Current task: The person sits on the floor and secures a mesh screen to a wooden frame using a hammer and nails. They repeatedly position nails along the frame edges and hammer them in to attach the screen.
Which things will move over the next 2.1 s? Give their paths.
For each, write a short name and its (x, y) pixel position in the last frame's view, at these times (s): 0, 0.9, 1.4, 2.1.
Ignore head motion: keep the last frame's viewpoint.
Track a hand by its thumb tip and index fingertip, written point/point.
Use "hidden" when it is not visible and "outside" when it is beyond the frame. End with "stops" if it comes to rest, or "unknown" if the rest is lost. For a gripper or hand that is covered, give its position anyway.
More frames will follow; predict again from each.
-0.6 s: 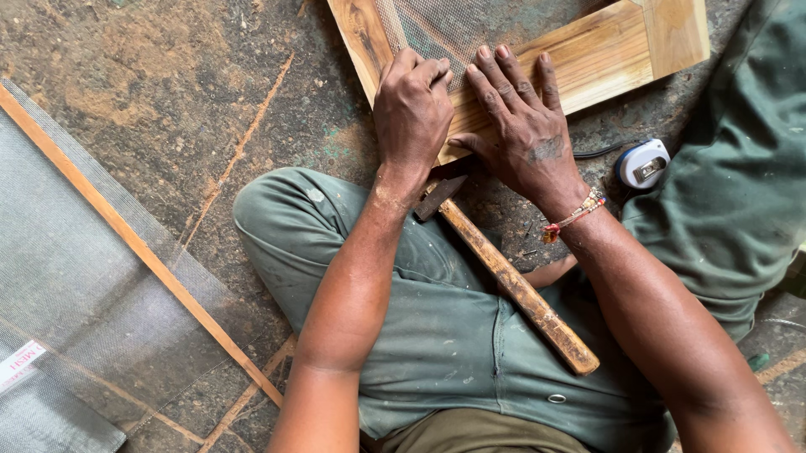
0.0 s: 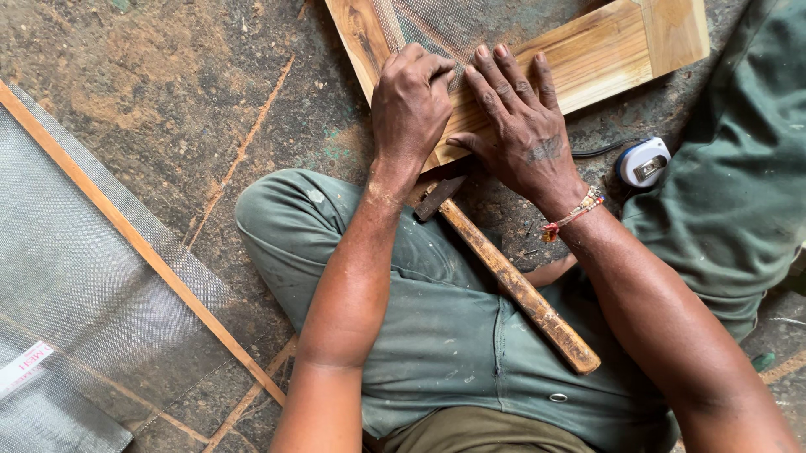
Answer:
right hand: (455, 140)/(472, 68) (539, 25)/(543, 29) (542, 15)/(550, 20) (481, 238)/(497, 215)

